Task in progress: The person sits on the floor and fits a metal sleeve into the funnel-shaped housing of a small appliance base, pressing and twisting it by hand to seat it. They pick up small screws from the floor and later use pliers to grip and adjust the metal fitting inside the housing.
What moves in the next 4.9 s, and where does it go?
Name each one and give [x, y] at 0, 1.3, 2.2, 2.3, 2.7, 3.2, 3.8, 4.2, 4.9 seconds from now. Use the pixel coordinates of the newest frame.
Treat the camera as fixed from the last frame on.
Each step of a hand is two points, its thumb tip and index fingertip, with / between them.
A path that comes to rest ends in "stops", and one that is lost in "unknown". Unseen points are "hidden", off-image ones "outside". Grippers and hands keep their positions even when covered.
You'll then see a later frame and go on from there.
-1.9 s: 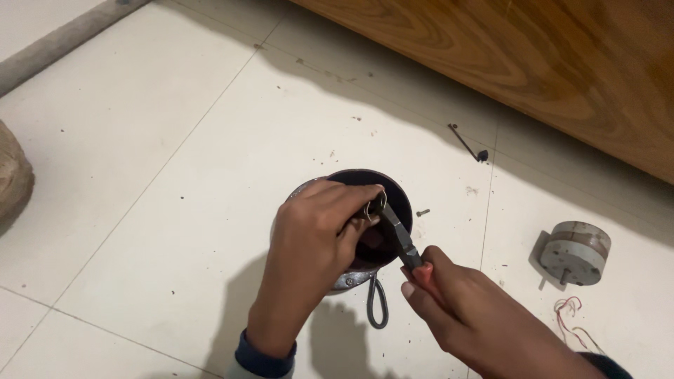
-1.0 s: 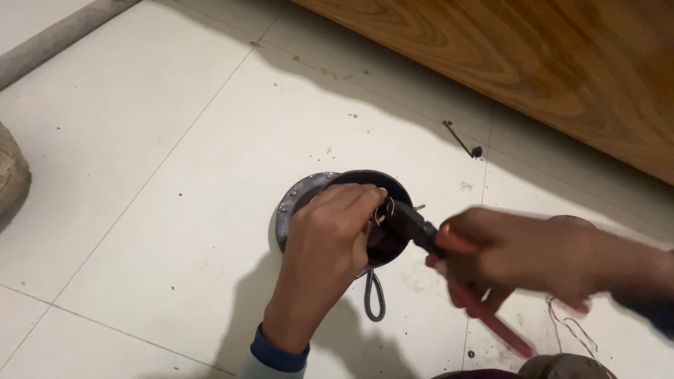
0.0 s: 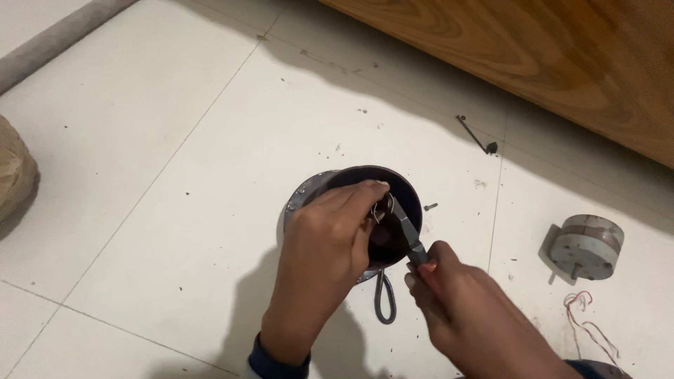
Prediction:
red-handled pliers: [419, 258] [417, 259] [450, 258] [443, 267] [424, 259] [423, 251] [440, 246] [436, 257] [404, 263]
appliance base with dark funnel-shaped housing and metal fitting: [365, 219] [365, 222] [362, 223] [361, 224] [359, 222] [356, 221] [359, 224] [361, 227] [351, 225]
left hand: [365, 214]/[381, 185] [359, 220]/[381, 187] [363, 227]/[388, 198] [364, 226]/[386, 198] [357, 220]/[376, 186] [353, 217]/[373, 183] [354, 225]/[380, 192] [352, 227]/[382, 194] [343, 223]/[365, 192]
right hand: [408, 281]/[428, 282] [412, 285]/[433, 287] [451, 270]/[459, 282] [430, 284]/[440, 293] [416, 282]/[440, 282] [422, 275]/[443, 282] [442, 268]/[472, 284] [424, 269]/[437, 287] [395, 280]/[421, 290]

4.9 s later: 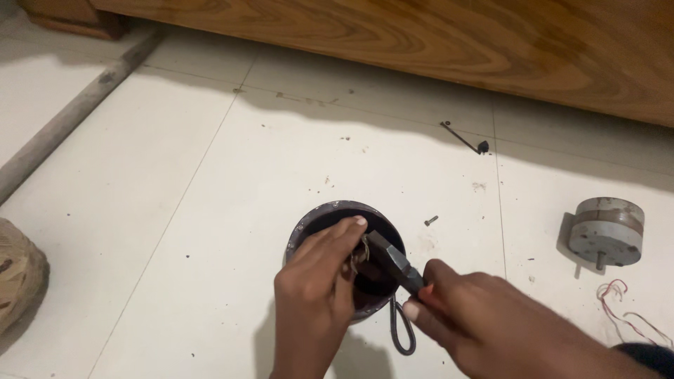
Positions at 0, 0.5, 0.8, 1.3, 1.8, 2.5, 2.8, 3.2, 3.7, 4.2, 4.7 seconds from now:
red-handled pliers: [415, 285] hidden [443, 291] [423, 290] [409, 284] hidden [418, 284] [395, 293] [438, 296] [450, 260] [434, 277]
appliance base with dark funnel-shaped housing and metal fitting: [351, 259] [364, 261] [357, 259] [355, 258] [354, 258] [359, 260] [361, 258] [357, 260] [369, 266] [371, 254] [363, 259]
left hand: [343, 258]/[357, 223] [355, 269]/[384, 232] [350, 260]/[370, 228] [349, 258]/[368, 226] [349, 258]/[368, 224] [357, 259]/[376, 228] [358, 257]/[375, 226] [360, 256]/[374, 227] [367, 264]/[387, 233] [378, 251]/[379, 213] [369, 252]/[363, 222]
right hand: [409, 306]/[439, 311] [449, 261]/[483, 300] [437, 304]/[463, 322] [425, 309]/[453, 312] [436, 301]/[463, 302] [439, 290]/[454, 312] [438, 294]/[471, 293] [429, 298]/[461, 310] [491, 292]/[494, 320] [450, 272]/[460, 278] [425, 273]/[438, 272]

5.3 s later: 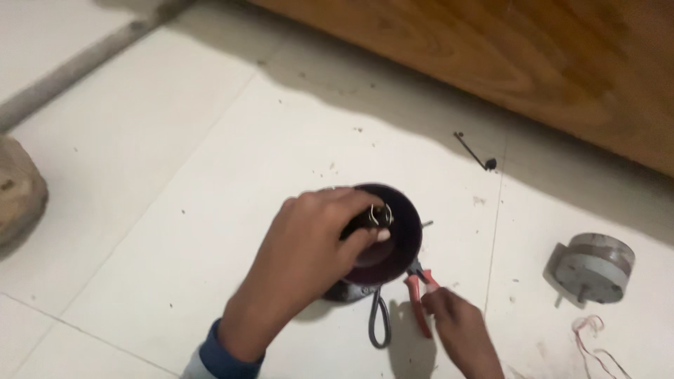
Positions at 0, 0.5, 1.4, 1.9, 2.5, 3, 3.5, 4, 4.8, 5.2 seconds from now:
appliance base with dark funnel-shaped housing and metal fitting: [369, 237] [376, 236] [376, 227] [363, 221] [371, 221] [371, 226] [360, 223] [363, 216] stops
small metal bolt: [427, 224] [427, 224] [427, 224] [427, 224] [460, 220] [492, 216] [475, 214] [459, 212] [434, 203] [413, 222]
left hand: [378, 230]/[373, 209] [384, 228]/[373, 206] [371, 222]/[375, 179] [392, 202]/[356, 177] [388, 218]/[375, 171] [395, 222]/[394, 183] [370, 227]/[397, 173] [408, 235]/[395, 178] [398, 231]/[400, 191] [389, 235]/[402, 190]
right hand: [434, 295]/[431, 300] [441, 305]/[436, 336] [455, 270]/[431, 272] [460, 257]/[462, 239] [445, 225]/[444, 215] [513, 228]/[504, 226] [499, 217]/[483, 203] [481, 211]/[464, 196] [456, 203]/[444, 187] [434, 228]/[429, 212]

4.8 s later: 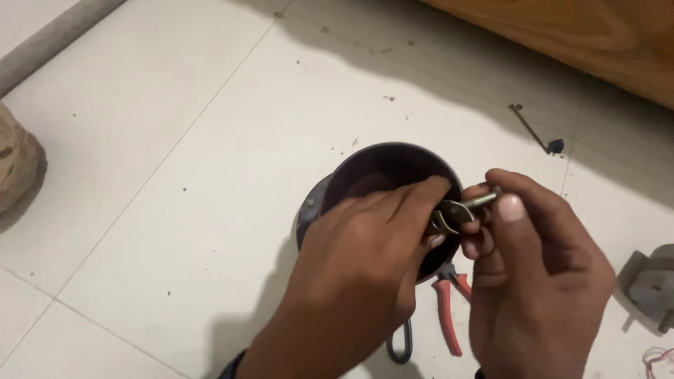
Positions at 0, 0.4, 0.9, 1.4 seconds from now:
small metal bolt: [480, 199] [448, 222] [466, 215] [458, 222]
left hand: [430, 235]/[438, 184] [418, 241]/[440, 184] [437, 233]/[437, 187] [435, 234]/[436, 187]
right hand: [512, 203]/[495, 179] [478, 231]/[472, 209] [493, 215]/[480, 200] [483, 218]/[469, 199]

